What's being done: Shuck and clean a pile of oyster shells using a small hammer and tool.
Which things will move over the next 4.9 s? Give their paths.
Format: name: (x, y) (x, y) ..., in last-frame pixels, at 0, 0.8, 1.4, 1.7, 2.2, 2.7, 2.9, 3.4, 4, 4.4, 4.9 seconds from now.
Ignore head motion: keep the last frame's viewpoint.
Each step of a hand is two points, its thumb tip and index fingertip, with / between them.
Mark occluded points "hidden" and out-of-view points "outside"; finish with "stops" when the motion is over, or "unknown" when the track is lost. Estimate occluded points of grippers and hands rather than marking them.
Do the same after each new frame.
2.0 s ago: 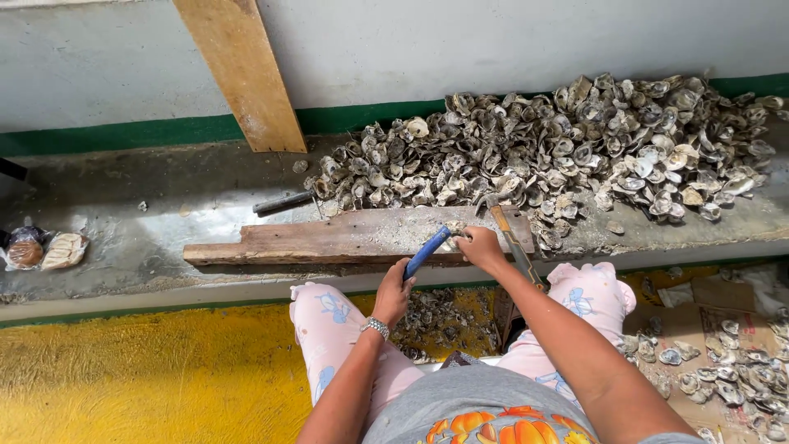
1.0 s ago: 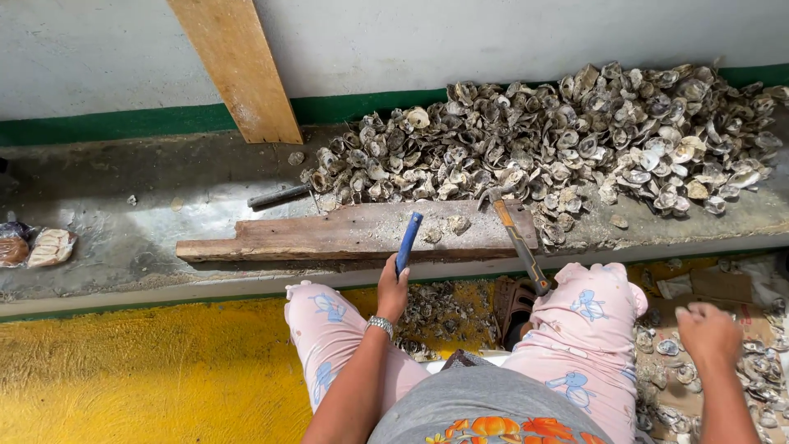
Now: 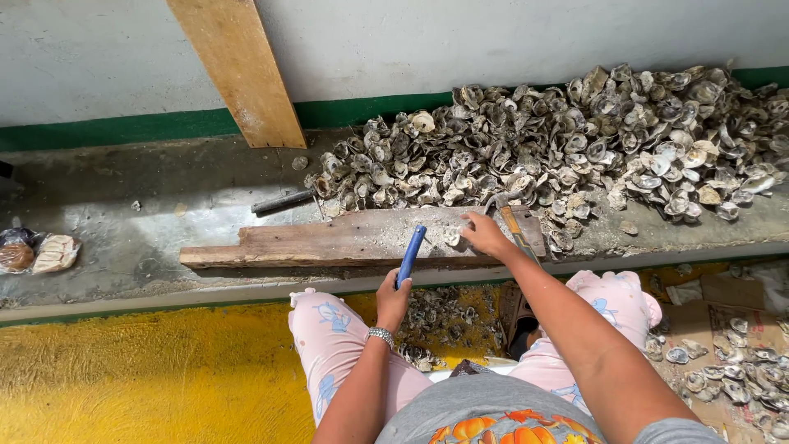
blue-handled punch tool: (411, 255) (431, 240) (434, 244) (430, 243) (395, 255) (388, 251) (381, 249) (368, 252) (368, 255) (374, 259) (378, 258)
claw hammer: (518, 236) (512, 227) (496, 235) (513, 233) (519, 238) (519, 238) (519, 238) (519, 238) hidden hidden hidden
gray and white oyster shell: (451, 236) (449, 239) (449, 239) (449, 239) (446, 238) (703, 305) (698, 389) hidden hidden hidden hidden
left hand: (408, 279)/(404, 271) (424, 258)/(419, 254) (425, 261)/(419, 257) (421, 264)/(416, 260) (391, 277)/(389, 275) (389, 270)/(391, 271) (385, 269)/(388, 273) (377, 271)/(375, 269) (380, 271)/(381, 272) stops
right hand: (460, 231)/(461, 217) (514, 246)/(514, 247) (499, 251)/(505, 250) (511, 244)/(522, 227) (444, 242)/(443, 226) (701, 317)/(718, 298) (688, 385)/(718, 374) (605, 226)/(605, 219) (437, 180)/(437, 169) (374, 148)/(371, 122) (383, 165)/(374, 145)

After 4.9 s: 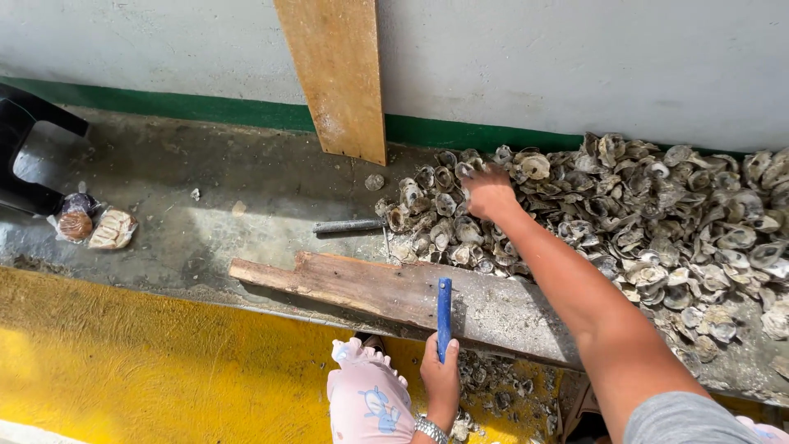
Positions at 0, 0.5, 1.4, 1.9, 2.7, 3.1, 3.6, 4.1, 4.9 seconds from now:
blue-handled punch tool: (444, 317) (449, 314) (467, 324) (468, 276) (465, 295) stops
claw hammer: hidden hidden (621, 362) (624, 343) (617, 359) (590, 361) (595, 358) (597, 361) (615, 358)
oyster shell with white interior: hidden (557, 231) (534, 323) (534, 323) (526, 306) (519, 313) (523, 312) (525, 316) (543, 306)
left hand: (452, 339)/(450, 338) (457, 338)/(452, 335) (466, 344)/(460, 338) (456, 299)/(445, 284) (521, 302)/(518, 295) (517, 304)/(513, 297) (518, 302)/(514, 296) (520, 306)/(516, 300) (532, 316)/(530, 315)
right hand: (471, 204)/(465, 176) (569, 231)/(564, 233) (584, 339)/(591, 322) (600, 321)/(600, 325) (580, 335)/(585, 342) (558, 333)/(560, 339) (559, 336)/(558, 336) (560, 335)/(557, 335) (582, 323)/(587, 331)

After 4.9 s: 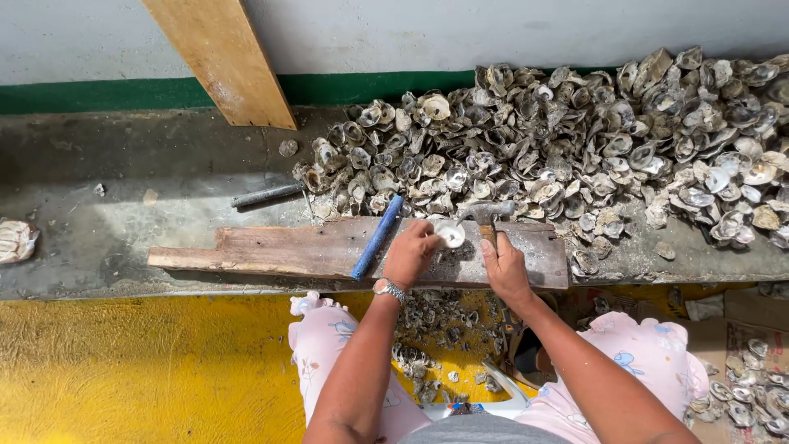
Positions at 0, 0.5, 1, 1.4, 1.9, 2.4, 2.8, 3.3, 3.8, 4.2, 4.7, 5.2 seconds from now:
blue-handled punch tool: (376, 237) (376, 237) (376, 237) (376, 237) (376, 237) (376, 237) (376, 237) (376, 237) (376, 237) (377, 226) (405, 252) (404, 254)
claw hammer: (496, 259) (490, 269) (492, 277) (493, 277) (491, 269) (488, 267) (494, 266) (496, 264) (496, 266) (506, 301) (514, 327) (508, 323)
oyster shell with white interior: (450, 234) (448, 239) (442, 243) (452, 256) (439, 249) (438, 247) (441, 250) (439, 246) (424, 248) (422, 278) stops
left hand: (440, 245)/(439, 245) (442, 255)/(434, 219) (435, 238)/(445, 228) (453, 262)/(448, 232) (441, 247)/(426, 247) (435, 246)/(429, 244) (434, 248)/(430, 244) (428, 243)/(429, 237) (412, 260)/(415, 259) (371, 245)/(362, 231) (390, 271)/(384, 265) (387, 269)/(383, 270)
right hand: (481, 241)/(488, 249) (472, 248)/(479, 260) (474, 250)/(476, 264) (475, 250)/(478, 265) (473, 253)/(482, 261) (471, 256)/(478, 265) (479, 254)/(485, 261) (479, 249)/(488, 259) (478, 248)/(486, 258) (488, 283)/(486, 261) (500, 325)/(497, 300) (496, 325)/(497, 295)

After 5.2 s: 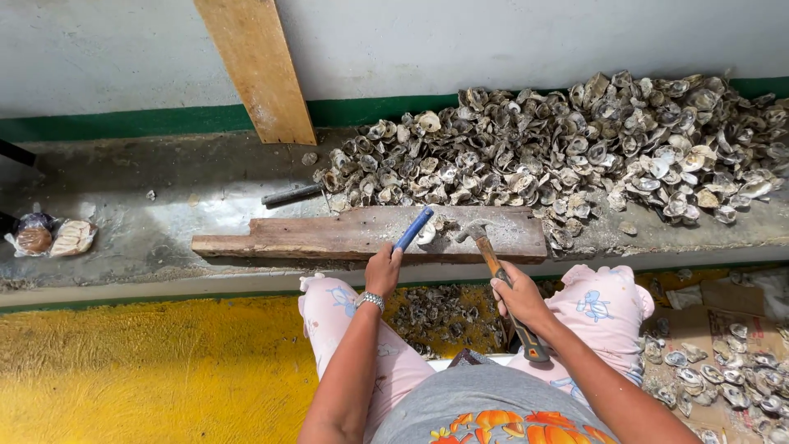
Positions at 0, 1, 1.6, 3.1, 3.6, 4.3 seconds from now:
blue-handled punch tool: (412, 232) (420, 235) (417, 241) (416, 253) (404, 256) (396, 245)
claw hammer: (503, 285) (456, 250) (515, 238) (505, 239) (511, 244) (511, 244)
oyster shell with white interior: (425, 233) (425, 233) (425, 233) (425, 233) (427, 251) (415, 273)
left hand: (398, 248)/(394, 251) (409, 251)/(403, 255) (404, 256)/(400, 267) (405, 272)/(399, 277) (393, 272)/(389, 272) (409, 273)/(406, 273)
right hand: (492, 282)/(492, 261) (450, 252)/(456, 254) (511, 242)/(515, 241) (496, 243)/(507, 226) (437, 246)/(445, 249) (438, 266)/(440, 263)

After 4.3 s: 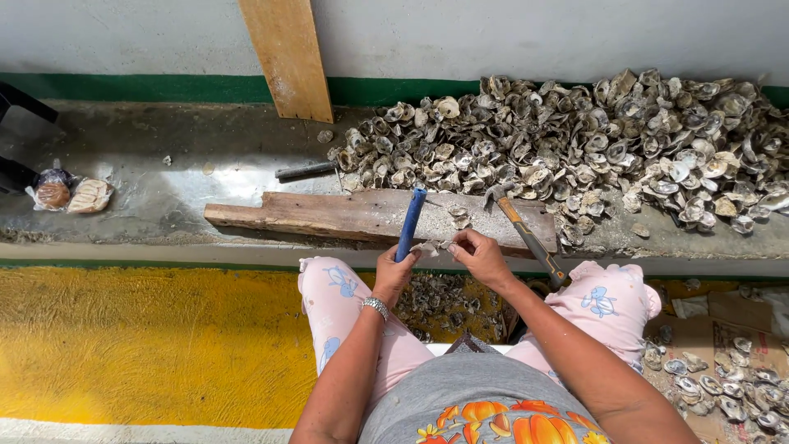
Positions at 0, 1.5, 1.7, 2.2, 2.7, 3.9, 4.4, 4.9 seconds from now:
blue-handled punch tool: (409, 223) (422, 222) (436, 223) (444, 221) (441, 225) (442, 227) (419, 220) (424, 226)
claw hammer: (526, 234) (526, 234) (522, 230) (522, 234) (511, 246) (511, 227) (518, 223) (518, 223)
small rough gray oyster shell: (459, 216) (458, 205) (466, 203) (466, 203) (466, 203) (466, 203) (447, 202) (647, 237)
left hand: (420, 252)/(416, 253) (419, 241)/(415, 248) (429, 241)/(423, 244) (435, 236)/(427, 240) (433, 241)/(424, 245) (431, 245)/(423, 251) (411, 237)/(408, 244) (415, 241)/(411, 248)
right hand: (450, 247)/(452, 244) (456, 224)/(460, 208) (495, 220)/(500, 208) (516, 236)/(526, 241) (505, 248)/(506, 239) (504, 231)/(507, 230) (452, 219)/(457, 199) (645, 252)/(652, 237)

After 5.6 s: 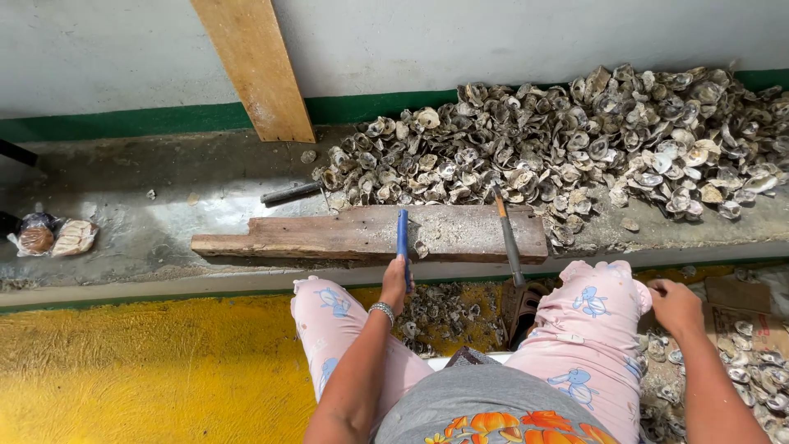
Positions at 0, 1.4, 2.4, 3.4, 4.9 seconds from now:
blue-handled punch tool: (402, 243) (415, 264) (416, 257) (421, 243) (433, 258)
gray oyster shell: hidden hidden (364, 157) (446, 239) (446, 239)
left hand: (399, 254)/(409, 264) (409, 280)/(408, 288) (414, 273)/(413, 282) (418, 262)/(409, 260) (419, 279)/(412, 269)
right hand: (646, 288)/(651, 282) (454, 220)/(452, 221) (401, 176)/(395, 169) (502, 268)/(507, 268) (504, 245)/(519, 229)

